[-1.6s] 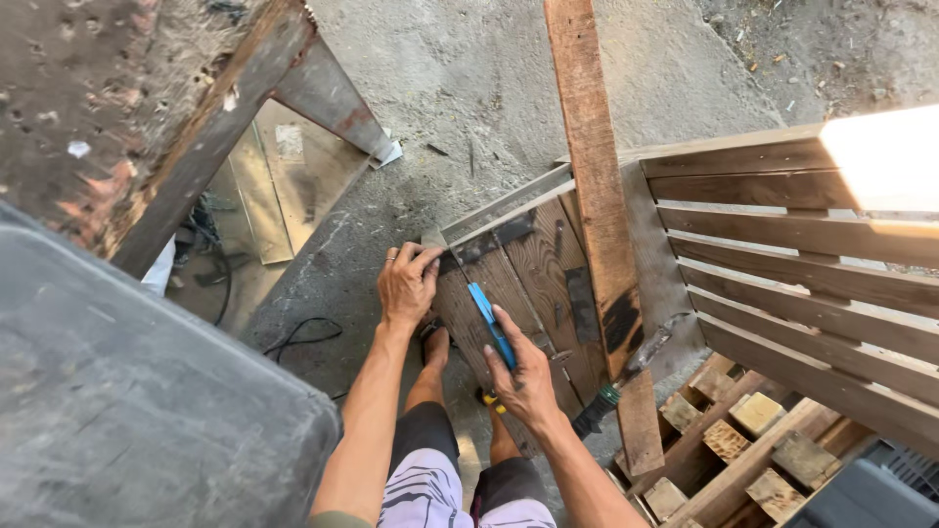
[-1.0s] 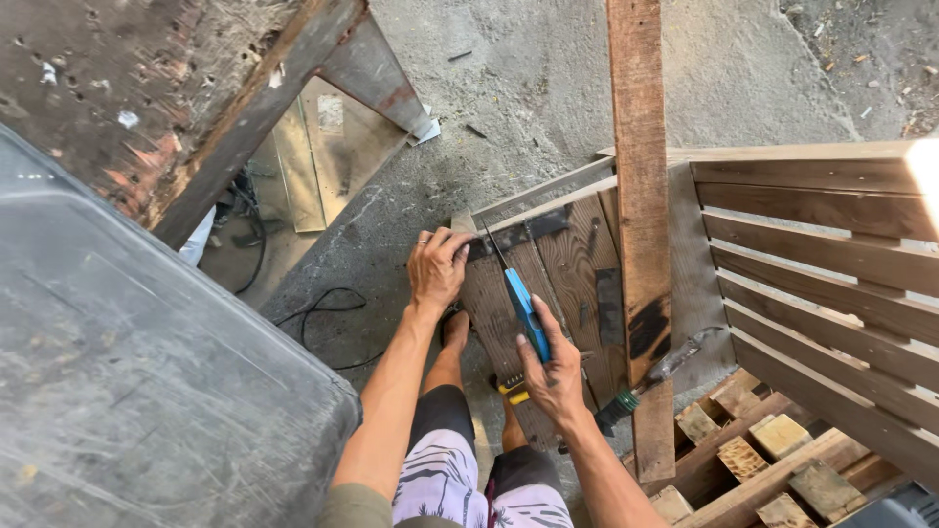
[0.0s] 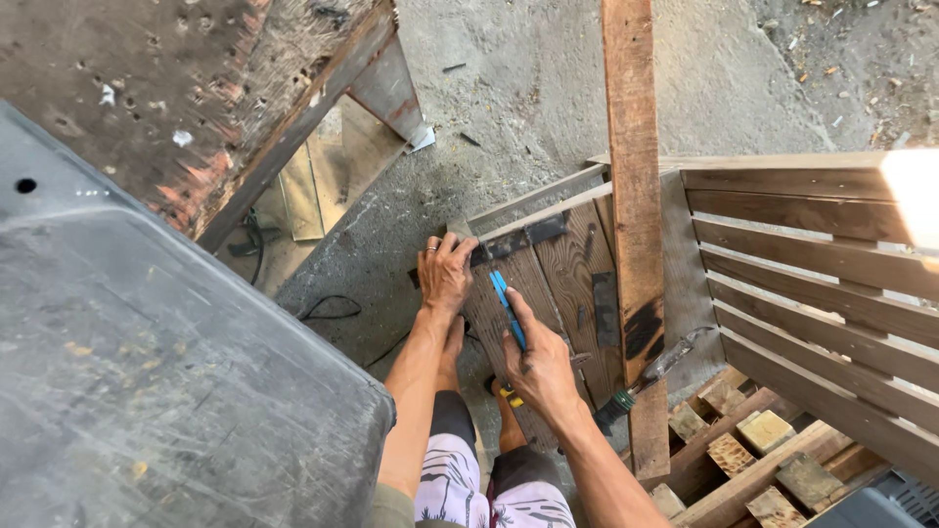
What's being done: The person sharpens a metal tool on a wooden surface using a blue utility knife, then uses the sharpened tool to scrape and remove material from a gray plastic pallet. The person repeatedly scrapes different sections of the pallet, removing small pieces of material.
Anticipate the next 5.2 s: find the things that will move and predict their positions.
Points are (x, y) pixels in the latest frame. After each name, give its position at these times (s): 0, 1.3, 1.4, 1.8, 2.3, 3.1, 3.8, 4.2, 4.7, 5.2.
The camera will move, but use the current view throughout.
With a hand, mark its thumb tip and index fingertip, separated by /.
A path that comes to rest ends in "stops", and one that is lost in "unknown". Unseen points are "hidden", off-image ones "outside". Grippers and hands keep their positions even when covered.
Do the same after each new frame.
blue-handled saw knife: (506, 304) (502, 299) (492, 275) (490, 269) (504, 288) (505, 287) (495, 276) (506, 277) (504, 288) (517, 294)
left hand: (466, 255)/(475, 243) (476, 262)/(475, 256) (475, 267)/(475, 257) (475, 276)/(472, 259) (491, 270)/(476, 254) stops
right hand: (506, 332)/(513, 283) (504, 316)/(505, 270) (508, 318)/(509, 274) (501, 303)/(500, 262) (517, 323)/(513, 278) (518, 316)/(510, 270) (516, 311)/(504, 265) (522, 309)/(514, 268) stops

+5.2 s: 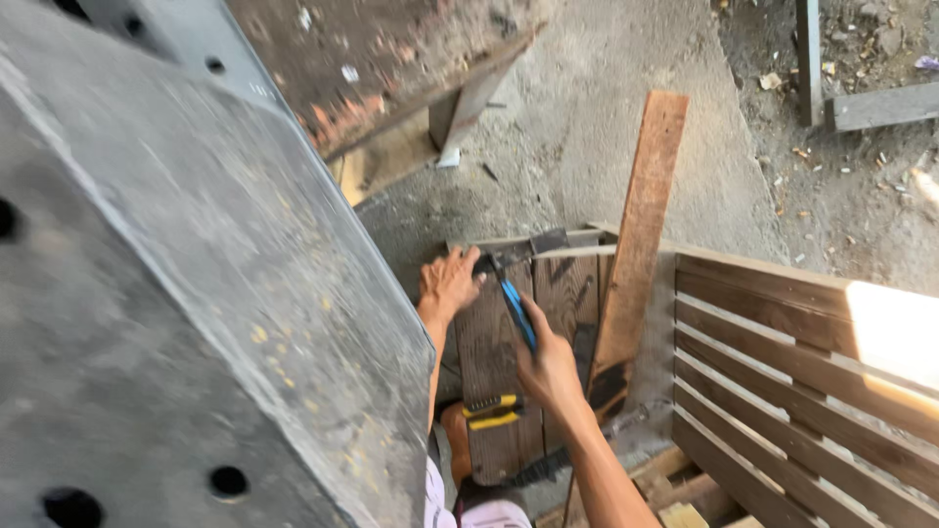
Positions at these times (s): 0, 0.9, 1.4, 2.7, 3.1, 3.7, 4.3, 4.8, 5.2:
blue-handled saw knife: (515, 307) (508, 286) (523, 316) (520, 323) (518, 321) (513, 312) (508, 296) (510, 310) (504, 292)
left hand: (483, 275)/(472, 255) (482, 274)/(473, 252) (484, 273)/(473, 251) (483, 272)/(472, 248) (477, 273)/(473, 250) (468, 268)/(472, 257) stops

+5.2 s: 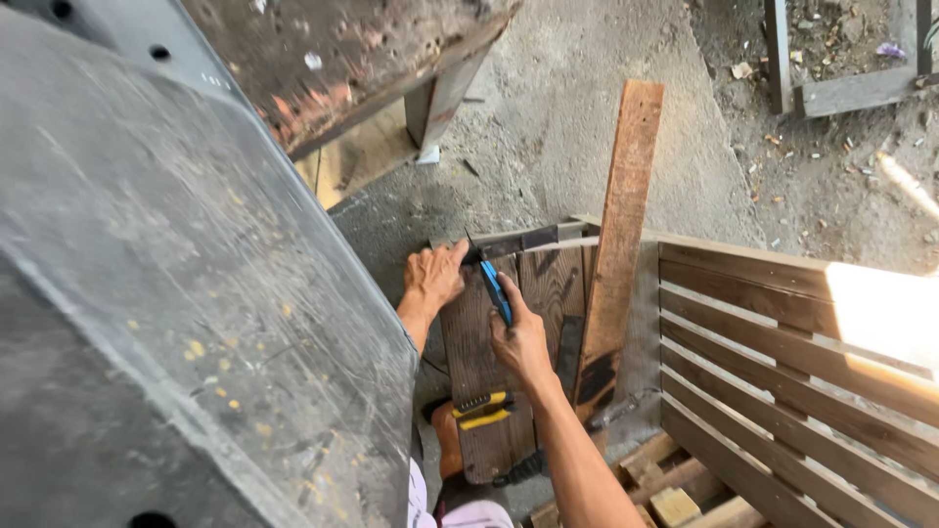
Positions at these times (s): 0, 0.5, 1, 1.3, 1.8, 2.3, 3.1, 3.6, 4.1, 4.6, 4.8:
blue-handled saw knife: (493, 286) (517, 305) (553, 317) (568, 376) (636, 367) (639, 363) (541, 347) (542, 334) (541, 326) (528, 412) (536, 461)
narrow dark plastic strip: (484, 251) (475, 253) (528, 325) (508, 402) (533, 370) (586, 391) (459, 239) (495, 248) (492, 254) (474, 362) (378, 520)
dark plastic offcut: hidden hidden (516, 357) (531, 418) (578, 397) (586, 367) (591, 344) stops
left hand: (453, 270)/(458, 251) (464, 268)/(455, 247) (538, 339)/(520, 322) (532, 403)/(525, 396) (546, 379)/(527, 351) (583, 392)/(588, 368) (448, 225)/(432, 222) (481, 252)/(472, 238) (476, 262)/(472, 253) (461, 386)/(452, 364) outside/(363, 492)
right hand: (503, 328)/(508, 289) (517, 335)/(541, 296) (537, 352)/(558, 325) (552, 413)/(572, 385) (619, 398)/(643, 380) (628, 397)/(636, 379) (544, 377)/(549, 350) (536, 366)/(554, 334) (527, 365)/(545, 324) (535, 432)/(552, 388) (534, 492)/(554, 431)

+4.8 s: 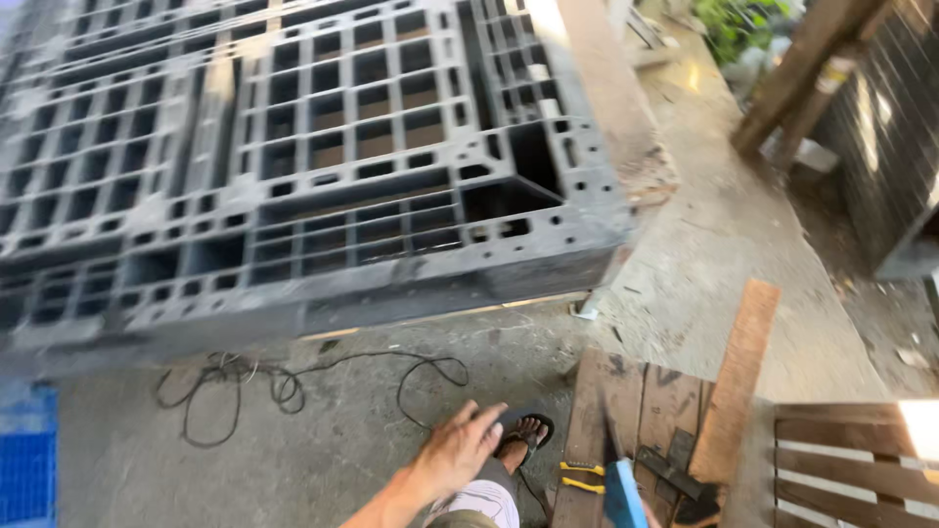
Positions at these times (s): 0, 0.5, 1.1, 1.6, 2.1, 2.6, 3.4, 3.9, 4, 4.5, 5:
blue-handled saw knife: (621, 487) (544, 485) outside (484, 524) (478, 509) (407, 500) (308, 458) (299, 478) (298, 485) (288, 467) (284, 458)
narrow dark plastic strip: (511, 419) (237, 365) (238, 348) (385, 363) (272, 343) (263, 354) (188, 329) (187, 313) (186, 320) (185, 315) (188, 329)
left hand: (504, 426)/(506, 399) (216, 387)/(214, 357) (222, 373)/(212, 361) (354, 348)/(354, 337) (234, 280)/(247, 285) (219, 249)/(243, 256) (174, 275)/(163, 289) (182, 265)/(151, 272) (170, 266)/(141, 274) (164, 264)/(135, 277) (167, 273)/(135, 283)
right hand: (619, 511)/(636, 468) outside/(563, 484) outside outside outside/(497, 515) outside/(427, 499) (307, 525)/(332, 449) outside/(319, 462) outside/(316, 467) (290, 509)/(302, 435) (280, 496)/(297, 421)

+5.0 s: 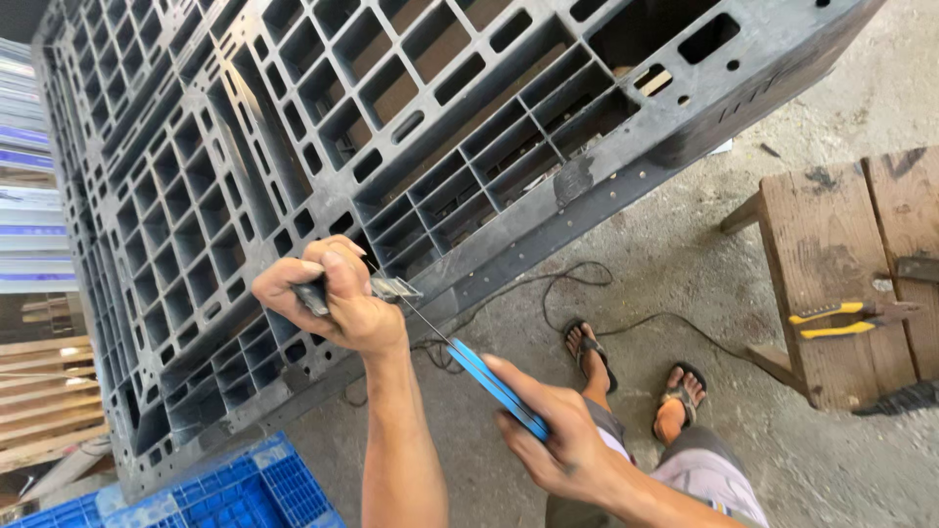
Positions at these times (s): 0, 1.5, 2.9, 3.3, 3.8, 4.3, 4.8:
blue-handled saw knife: (487, 378) (482, 385) (503, 382) (475, 372) (461, 384) (435, 350) (433, 343)
narrow dark plastic strip: (367, 290) (369, 292) (282, 220) (291, 233) (300, 242) (335, 254) (346, 255)
left hand: (330, 248)/(311, 265) (315, 257)/(294, 273) (285, 197)/(299, 222) (295, 204)/(304, 232) (308, 211)/(311, 236) stops
right hand: (497, 410)/(486, 344) (509, 426)/(489, 356) (526, 438)/(520, 365) (506, 429)/(496, 369) (472, 415)/(464, 354) (452, 401)/(447, 337) (454, 411)/(450, 349)

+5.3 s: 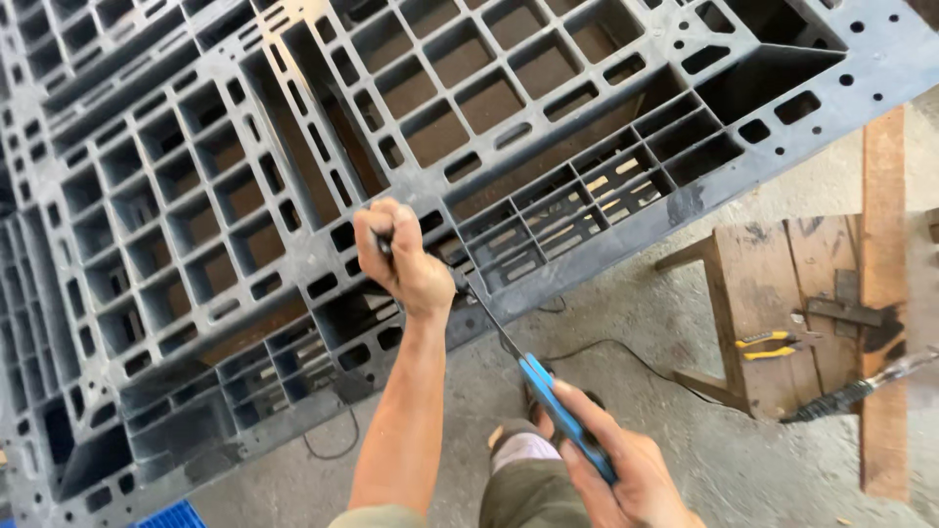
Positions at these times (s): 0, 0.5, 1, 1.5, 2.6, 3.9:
blue-handled saw knife: (552, 399) (535, 362) (534, 362) (561, 398) (557, 396) (539, 365)
narrow dark plastic strip: (436, 261) (448, 259) (451, 266) (456, 275) (449, 273) (447, 257)
left hand: (405, 209)/(396, 238) (413, 199)/(401, 231) (415, 195)/(402, 225) (415, 191)/(402, 221) (424, 192)/(411, 216) (419, 175)/(407, 201)
right hand: (553, 422)/(551, 363) (556, 419)/(549, 351) (561, 428)/(558, 366) (562, 425)/(557, 359) (568, 438)/(557, 375) (557, 425)/(551, 359)

